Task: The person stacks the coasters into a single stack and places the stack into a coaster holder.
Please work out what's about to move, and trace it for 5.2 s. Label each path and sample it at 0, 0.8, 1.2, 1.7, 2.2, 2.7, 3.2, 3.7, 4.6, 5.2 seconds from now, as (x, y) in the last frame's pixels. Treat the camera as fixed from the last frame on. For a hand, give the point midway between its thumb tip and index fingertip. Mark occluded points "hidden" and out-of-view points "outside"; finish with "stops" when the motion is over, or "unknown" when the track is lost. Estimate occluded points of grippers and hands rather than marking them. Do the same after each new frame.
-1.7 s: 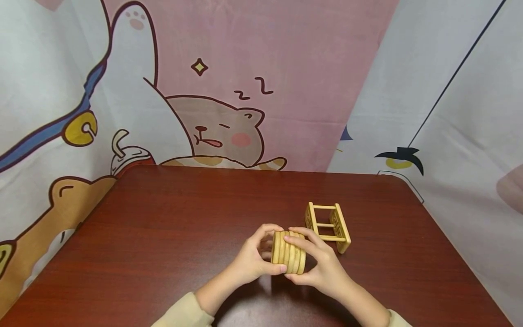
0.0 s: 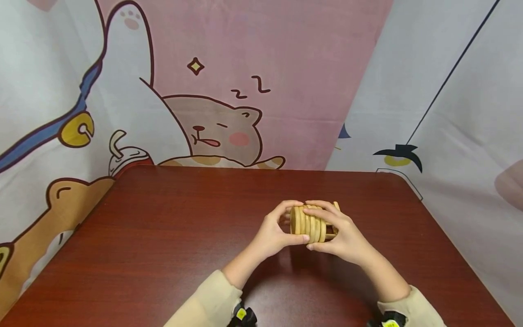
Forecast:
stack of round wooden coasters: (309, 224) (315, 220) (324, 216) (328, 213) (330, 212) (333, 212) (332, 212) (331, 214) (330, 217) (330, 219)
left hand: (312, 222) (320, 216) (328, 213) (333, 209) (335, 209) (338, 208) (338, 208) (337, 210) (336, 215) (336, 215)
right hand: (311, 230) (320, 225) (328, 221) (333, 218) (335, 216) (337, 215) (338, 215) (336, 217) (334, 221) (333, 222)

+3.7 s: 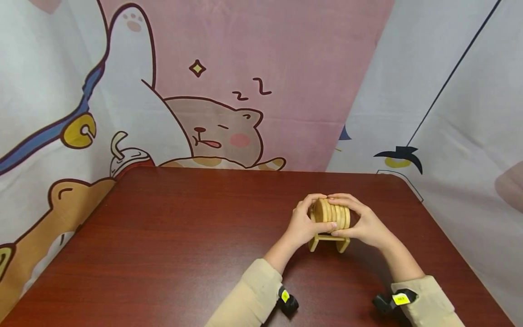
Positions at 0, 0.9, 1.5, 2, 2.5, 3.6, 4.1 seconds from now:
left hand: (338, 212) (337, 216) (336, 216) (335, 215) (330, 208) (310, 220) (291, 225)
right hand: (337, 218) (335, 222) (334, 223) (334, 223) (338, 219) (356, 223) (366, 225)

